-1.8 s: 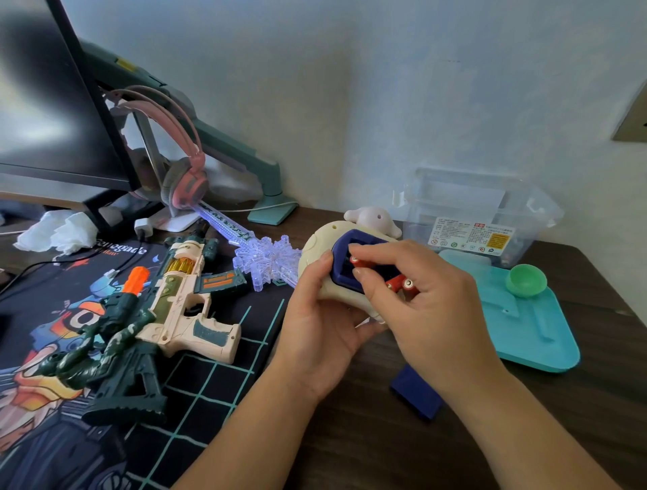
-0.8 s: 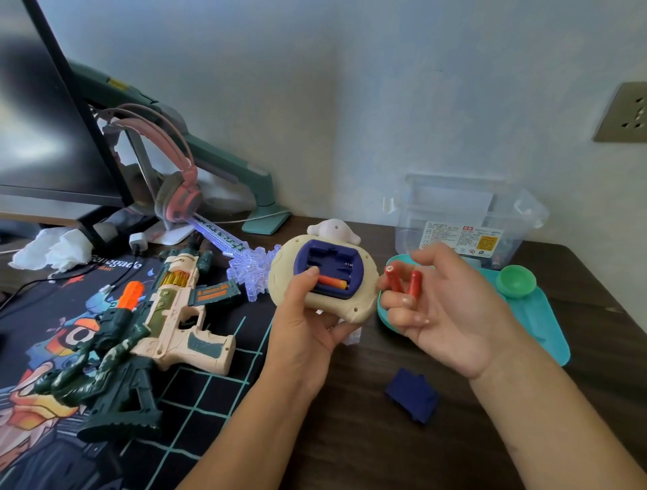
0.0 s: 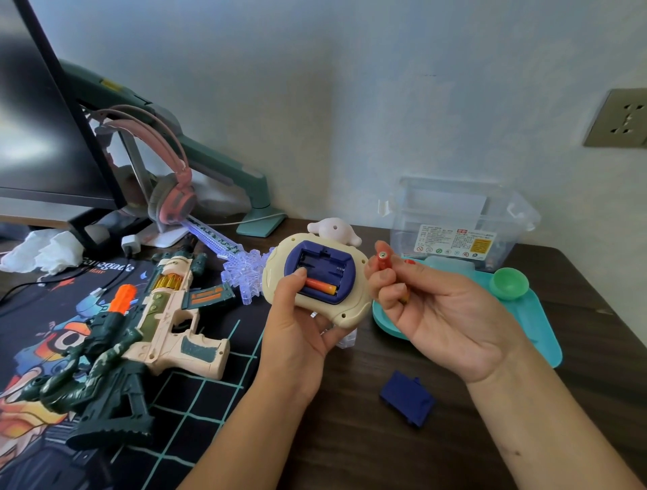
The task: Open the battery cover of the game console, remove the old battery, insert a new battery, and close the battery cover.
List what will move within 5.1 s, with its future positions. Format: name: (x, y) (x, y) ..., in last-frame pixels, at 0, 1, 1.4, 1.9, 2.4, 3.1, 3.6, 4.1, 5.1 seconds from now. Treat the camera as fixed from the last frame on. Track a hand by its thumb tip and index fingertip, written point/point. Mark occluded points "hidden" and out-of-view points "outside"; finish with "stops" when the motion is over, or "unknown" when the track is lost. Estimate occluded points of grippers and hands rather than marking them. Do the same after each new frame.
cream pop-it game console: (318, 278) (323, 276) (333, 280) (327, 277) (329, 284) (311, 279) (318, 282) (334, 293) (300, 282)
red and orange battery: (318, 286) (319, 277) (336, 285) (332, 288) (326, 291) (309, 286) (320, 290) (348, 310) (305, 288)
red and orange battery: (384, 263) (395, 264) (365, 264) (334, 277) (335, 282) (313, 276) (326, 280) (354, 302) (309, 279)
red and orange battery: (408, 266) (417, 288) (416, 272) (392, 292) (388, 293) (374, 273) (369, 265) (343, 281) (311, 268)
left hand: (314, 270)/(324, 262) (300, 262)/(326, 254) (322, 270)/(340, 262) (331, 277)/(336, 267) (345, 289)/(343, 268) (317, 275)/(314, 255) (337, 278)/(324, 256) (350, 280)/(344, 257) (304, 271)/(296, 255)
right hand: (397, 271)/(369, 247) (397, 250)/(384, 248) (364, 256)/(374, 254) (340, 286)/(342, 269) (340, 288)/(341, 285) (377, 272)/(356, 244) (367, 263)/(372, 237) (355, 271)/(353, 262) (392, 325)/(399, 332)

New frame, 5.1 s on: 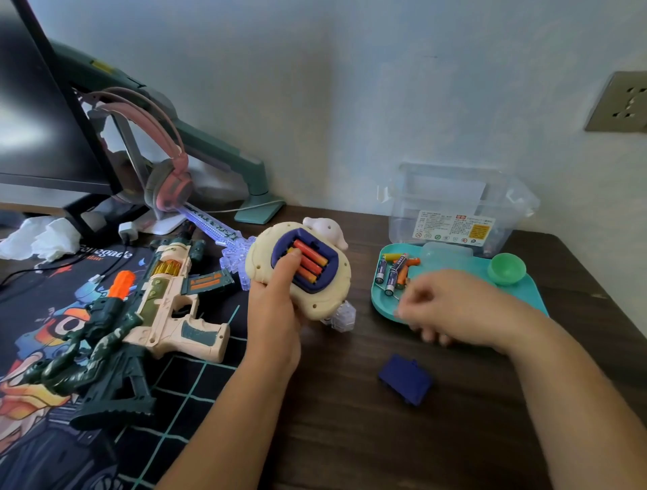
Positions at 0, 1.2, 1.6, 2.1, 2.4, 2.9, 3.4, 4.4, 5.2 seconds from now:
cream pop-it game console: (299, 267) (340, 279) (324, 268) (360, 256) (360, 271) (368, 287) (365, 287) (367, 292) (342, 285)
dark blue battery cover: (405, 379) (353, 271) (336, 258) hidden hidden hidden hidden hidden hidden
left hand: (304, 255)/(295, 241) (328, 258)/(343, 251) (337, 262)/(339, 247) (344, 257)/(331, 222) (327, 250)/(350, 243) (335, 259)/(352, 261) (329, 257)/(349, 265) (332, 260)/(352, 268) (301, 250)/(332, 259)
right hand: (390, 308)/(397, 316) (358, 263)/(361, 240) (351, 271)/(355, 241) (386, 236)/(367, 233) (382, 255)/(373, 235) (381, 250)/(383, 249) (389, 248)/(380, 249) (379, 251)/(382, 257) (358, 273)/(357, 256)

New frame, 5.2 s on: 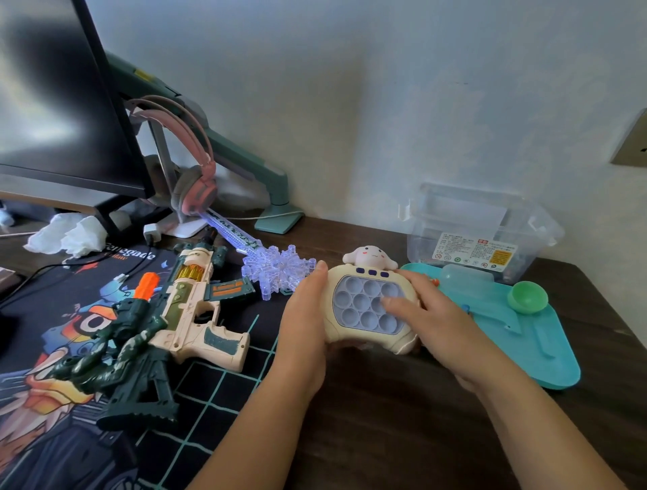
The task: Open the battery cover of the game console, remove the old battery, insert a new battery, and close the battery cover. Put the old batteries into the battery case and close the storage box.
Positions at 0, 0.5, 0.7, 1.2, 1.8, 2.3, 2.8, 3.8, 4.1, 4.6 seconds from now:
cream pop-it game console: (369, 304) (342, 251) (324, 249) stops
translucent battery case: (467, 279) (467, 279) (467, 279) (455, 277) (415, 256) (369, 260) (369, 268) (366, 269) (366, 268) (359, 264)
purple and silver battery: hidden hidden hidden (416, 297) (412, 302) (410, 304) (398, 274) (380, 274) (373, 276) (360, 271)
purple and silver battery: hidden (416, 283) (416, 283) (416, 283) (417, 282) (418, 281) (408, 282) (397, 269) (393, 265) (366, 271)
left hand: (326, 265)/(355, 276) (276, 265)/(286, 266) (272, 264)/(282, 265) (344, 276)/(347, 265) (411, 246)/(394, 237) (365, 236)/(375, 250) (366, 246)/(386, 258) (362, 247)/(385, 258) (360, 246)/(378, 256) (355, 244)/(374, 249)
right hand: (382, 293)/(380, 275) (349, 249)/(364, 253) (335, 246)/(346, 255) (475, 282)/(464, 255) (413, 261)/(422, 236) (403, 307)/(395, 288) (387, 267)/(384, 253) (382, 262)/(383, 253) (380, 261)/(390, 254) (429, 243)/(416, 238)

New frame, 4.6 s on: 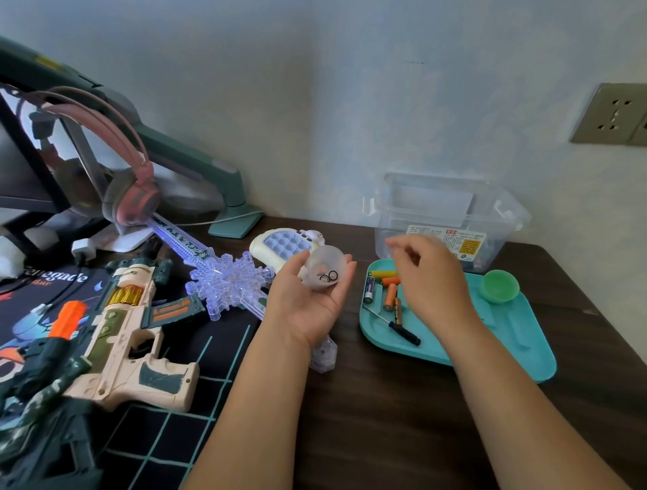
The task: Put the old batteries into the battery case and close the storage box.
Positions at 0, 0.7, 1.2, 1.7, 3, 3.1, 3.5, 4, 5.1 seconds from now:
translucent battery case: (323, 268) (325, 271) (329, 270) (327, 269) (330, 270) (328, 270) (328, 272) (341, 270) (343, 269)
purple and silver battery: (369, 290) (372, 265) (327, 273) (324, 272) hidden hidden hidden hidden hidden
yellow battery: (382, 274) (382, 274) (379, 275) (376, 276) (337, 263) (335, 268) (333, 262) (338, 270) (341, 273)
orange battery: (390, 295) (390, 295) (390, 295) (390, 295) (390, 295) (390, 295) (390, 295) (390, 295) (355, 259)
left hand: (316, 247)/(338, 251) (318, 248)/(335, 254) (316, 247)/(332, 256) (320, 243)/(331, 256) (318, 257)/(347, 255) (316, 256)/(347, 255) (321, 254)/(354, 253) (328, 248)/(353, 254) (332, 251)/(370, 257)
right hand: (396, 241)/(382, 235) (383, 246)/(375, 245) (365, 250)/(361, 246) (385, 281)/(382, 266) (332, 265)/(340, 254) (340, 263)/(340, 255) (344, 260)/(340, 258) (408, 284)/(400, 278) (354, 260)/(360, 262)

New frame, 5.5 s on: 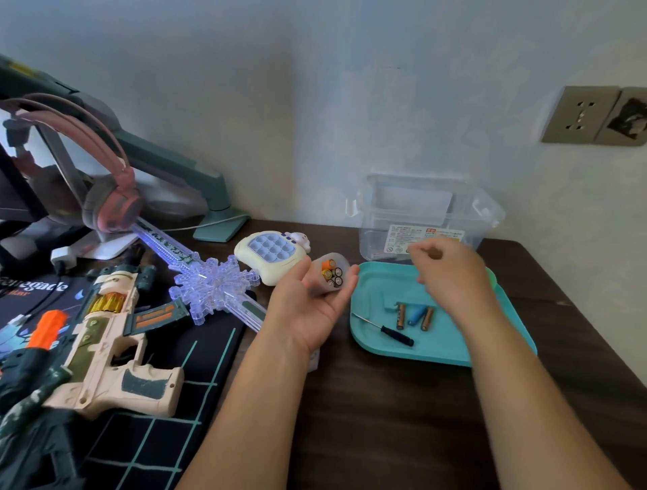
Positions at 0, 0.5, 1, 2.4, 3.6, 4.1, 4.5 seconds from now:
translucent battery case: (327, 275) (343, 282) (341, 283) (339, 279) (331, 276) (338, 278) (338, 278)
yellow battery: (327, 275) (344, 282) (342, 283) hidden hidden hidden hidden
orange battery: (328, 266) (346, 273) (343, 274) hidden hidden hidden hidden
copper and black battery: (400, 316) hidden hidden (346, 272) (331, 276) hidden hidden
blue battery: (417, 315) (421, 291) (424, 270) (374, 272) (371, 254) (347, 271) (338, 275)
left hand: (319, 253)/(338, 261) (339, 260)/(355, 270) (335, 262)/(360, 272) (327, 265)/(355, 266) (327, 261)/(357, 261) (333, 261)/(362, 266) (331, 262)/(360, 266)
right hand: (412, 257)/(407, 266) (398, 311)/(420, 293) (404, 280)/(397, 273) (348, 266)/(355, 267) (353, 256)/(360, 238) (342, 267)/(338, 260) (346, 270)/(348, 271)

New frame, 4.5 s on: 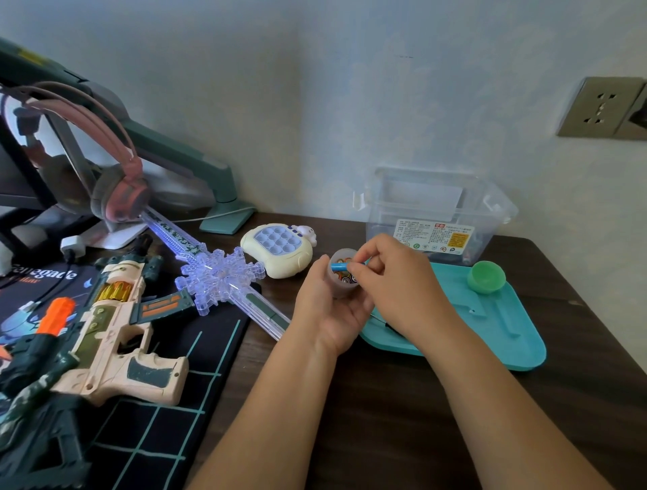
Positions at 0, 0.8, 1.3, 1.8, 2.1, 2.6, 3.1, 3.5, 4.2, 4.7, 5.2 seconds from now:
translucent battery case: (343, 272) (365, 268) (369, 273) (370, 273) (374, 270) (362, 269) (359, 268) (360, 271) (389, 247) hidden hidden
green dome cap: (486, 277) (486, 273) (461, 270) (424, 247) (406, 240) (397, 255) (395, 256) (391, 259) (423, 245) hidden hidden
blue battery: (344, 267) (372, 260) (378, 265) (381, 264) (387, 263) hidden hidden hidden hidden hidden hidden
left hand: (336, 255)/(366, 260) (358, 241)/(384, 254) (365, 249)/(385, 262) (365, 248)/(385, 262) (364, 244)/(389, 259) (361, 242)/(378, 257) (361, 237)/(367, 253) (360, 241)/(369, 260) (368, 214)/(385, 241) (395, 191)/(389, 186) (383, 214)/(370, 206)
right hand: (351, 263)/(353, 264) (475, 276)/(492, 251) (448, 264)/(457, 256) (426, 242)/(425, 236) (411, 236)/(414, 222) (394, 265)/(396, 234) (391, 268)/(392, 235) (386, 271)/(383, 234) (385, 264)/(390, 228) (429, 213)/(443, 215) (382, 320)/(390, 308)

